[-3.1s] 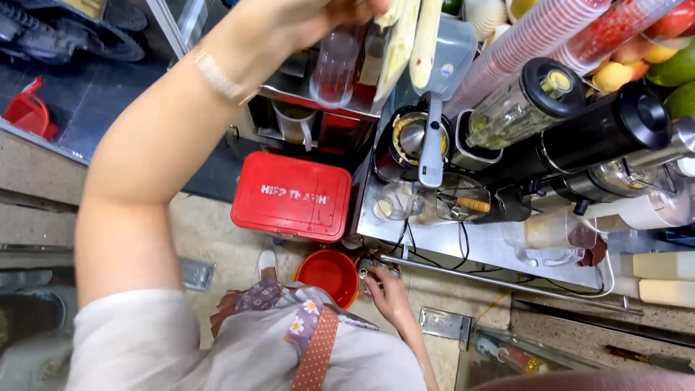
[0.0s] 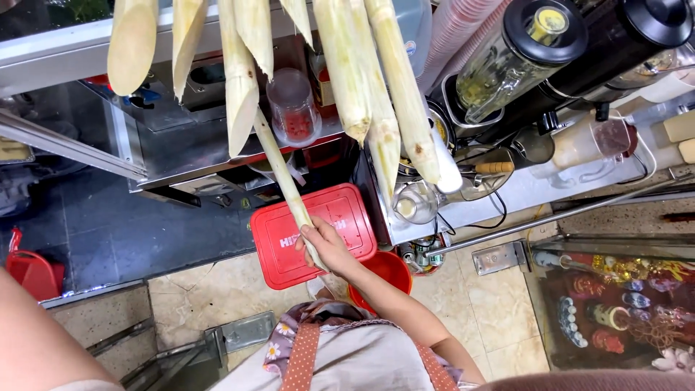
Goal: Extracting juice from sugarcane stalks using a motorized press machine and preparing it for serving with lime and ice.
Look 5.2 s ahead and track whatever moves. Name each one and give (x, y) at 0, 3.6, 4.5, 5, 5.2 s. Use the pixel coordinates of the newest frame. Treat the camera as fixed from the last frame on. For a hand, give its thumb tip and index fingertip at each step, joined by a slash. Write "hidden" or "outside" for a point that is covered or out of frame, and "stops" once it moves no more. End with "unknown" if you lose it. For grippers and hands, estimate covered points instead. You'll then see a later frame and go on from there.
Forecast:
wooden-handled knife: (481, 168) (481, 168) (524, 306) (509, 298) (504, 293)
small green lime: hidden hidden (500, 261) (498, 277) (497, 277)
right hand: (304, 227)/(298, 227) (499, 186)/(508, 173) (512, 334)/(499, 314) (502, 308)/(505, 292) (502, 307)/(508, 293)

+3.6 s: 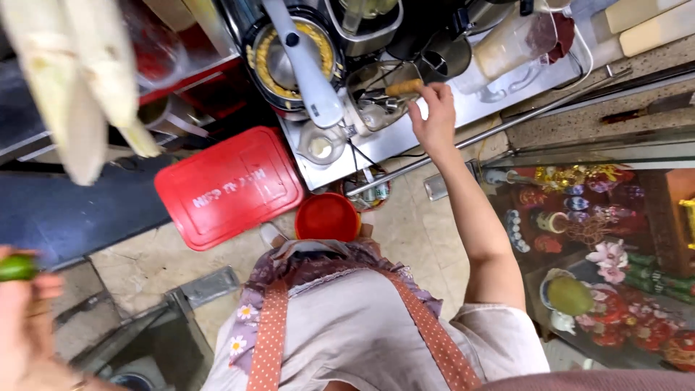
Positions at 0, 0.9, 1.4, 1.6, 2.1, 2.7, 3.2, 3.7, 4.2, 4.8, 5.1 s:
wooden-handled knife: (391, 90) (444, 230) (430, 224) (427, 220) (426, 219) (411, 210) (385, 224) (381, 210) (417, 211) (404, 209) (407, 198)
small green lime: hidden (412, 190) (414, 207) (413, 207) (415, 210) (405, 211) (374, 234) (394, 161) (368, 153) stops
small green lime: hidden (396, 201) (398, 205) (398, 205) (402, 207) (395, 207) (366, 226) (389, 167) (399, 187) (404, 199) (407, 204)
right hand: (408, 105)/(415, 89) (431, 259)/(421, 241) (422, 236)/(429, 218) (425, 233)/(433, 218) (432, 231)/(435, 214) (415, 225)/(419, 209) (394, 234)/(390, 225) (390, 221)/(396, 202) (418, 229)/(416, 212) (412, 224)/(414, 203) (411, 214)/(412, 204)

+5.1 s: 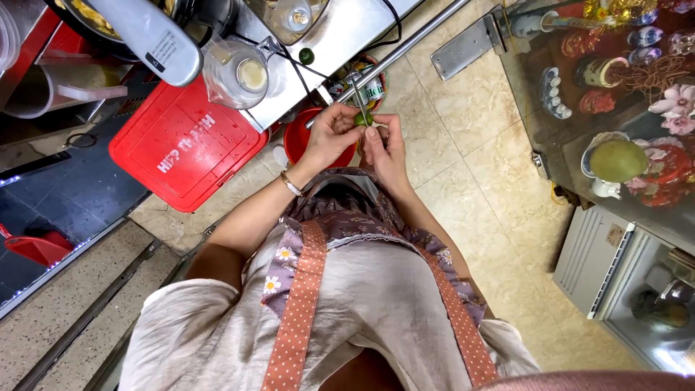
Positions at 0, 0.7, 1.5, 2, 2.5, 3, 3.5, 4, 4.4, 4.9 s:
wooden-handled knife: (364, 111) (369, 124) outside hidden hidden hidden hidden outside outside hidden
small green lime: (363, 119) (347, 76) (327, 37) stops
clear plastic cup with red print: hidden hidden hidden outside outside (34, 37) (203, 159) (245, 165) (243, 230) (143, 151)
red cooler lid: (187, 142) (187, 142) (187, 142) (187, 142) (187, 142) (187, 142) (187, 142) (187, 142) (197, 147) (102, 81)
left hand: (360, 127)/(357, 114) (349, 95)/(347, 74) (210, 159)/(192, 140) (50, 62)/(52, 57) (32, 58)/(49, 44) outside/(2, 91) (22, 56)/(37, 55) (186, 229)/(130, 192) (225, 249)/(208, 217) (135, 190)/(74, 156)
right hand: (369, 133)/(371, 117) (379, 134)/(384, 111) outside (94, 48)/outside outside outside (114, 197)/(123, 153) (242, 174)/(232, 186) (256, 150)/(258, 152) (196, 132)/(192, 109)

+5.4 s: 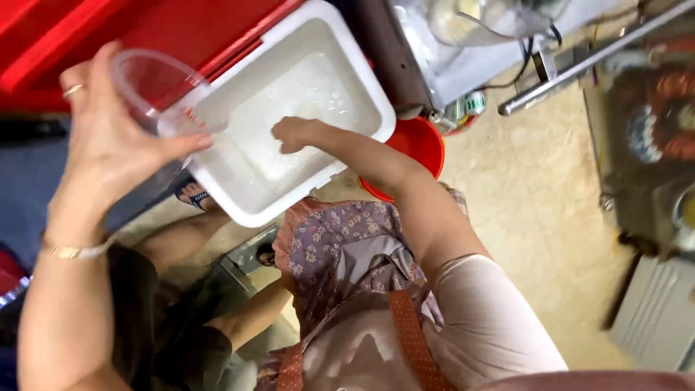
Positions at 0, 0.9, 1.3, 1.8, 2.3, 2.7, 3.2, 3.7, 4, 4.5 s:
clear plastic cup with red print: (168, 100) (205, 155) (191, 133) (178, 144) (177, 170) (190, 174) (228, 127) (187, 143) (181, 152) (186, 149)
translucent plastic ice scoop: (292, 129) (302, 113) (331, 117) (267, 149) (267, 179) (279, 168) (255, 96) (270, 104) (274, 107) (270, 163)
left hand: (204, 150)/(109, 51) (244, 184)/(198, 95) (217, 165)/(196, 75) (205, 169)/(183, 76) (202, 186)/(183, 99) (214, 189)/(193, 105) (260, 154)/(244, 71) (223, 172)/(188, 86) (216, 176)/(180, 91) (220, 171)/(188, 87)
right hand: (288, 150)/(288, 144) (266, 140)/(289, 134) (305, 117)/(328, 105) (279, 134)/(278, 132) (291, 154)/(289, 153) (305, 151)/(299, 154) (290, 123)/(279, 116) (304, 86)/(300, 86) (294, 116)/(291, 112) (293, 151)/(289, 148)

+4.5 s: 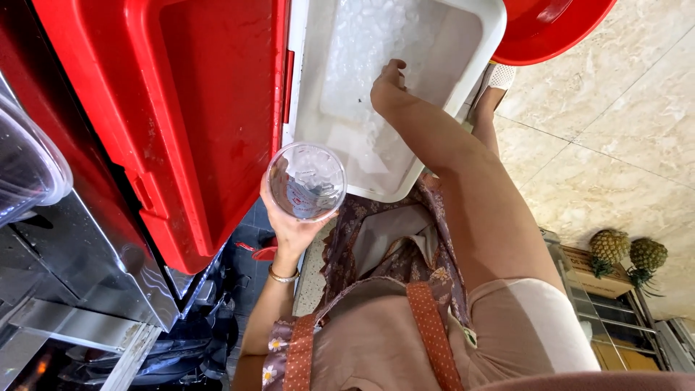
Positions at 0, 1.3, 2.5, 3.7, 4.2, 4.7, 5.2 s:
clear plastic cup with red print: (306, 182) (325, 196) (302, 150) (305, 167) (376, 167) (331, 222) (309, 269)
translucent plastic ice scoop: (377, 122) (339, 179) hidden (387, 158) (427, 133) (448, 132) (415, 233)
left hand: (338, 212)/(268, 169) (361, 203)/(283, 182) (331, 185)/(260, 140) (332, 182)/(263, 151) (396, 187)/(318, 127) (367, 230)/(276, 174) (355, 250)/(258, 227)
right hand: (390, 95)/(385, 92) (383, 171)/(378, 157) (371, 64)/(364, 65) (417, 115)/(410, 119) (498, 114)/(468, 102) (548, 125)/(508, 111) (476, 264)/(458, 214)

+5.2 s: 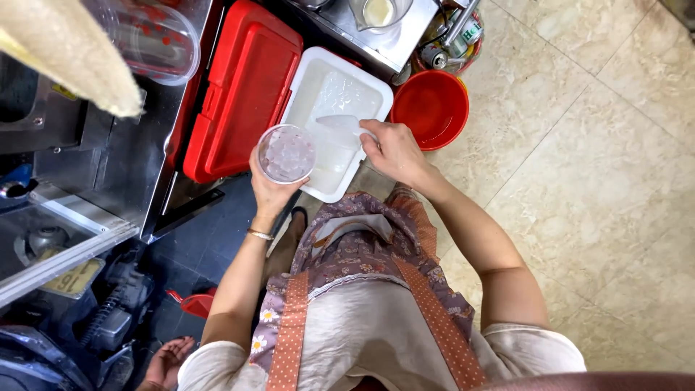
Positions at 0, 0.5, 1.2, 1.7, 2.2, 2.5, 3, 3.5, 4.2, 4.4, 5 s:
small green lime: hidden hidden outside outside outside outside (489, 6) (504, 11) outside outside outside
clear plastic cup with red print: (287, 154) (321, 166) outside outside stops
red cooler lid: (241, 92) (241, 92) (311, 121) (314, 115) (317, 122) stops
left hand: (309, 178)/(261, 142) (318, 190)/(273, 130) (355, 160)/(330, 143) (266, 135)/(235, 127) (252, 138)/(221, 134) (242, 138)/(210, 137) unknown
right hand: (362, 139)/(358, 124) (347, 174)/(344, 141) outside outside outside outside (499, 11)/outside (513, 18)/(501, 0) outside outside outside

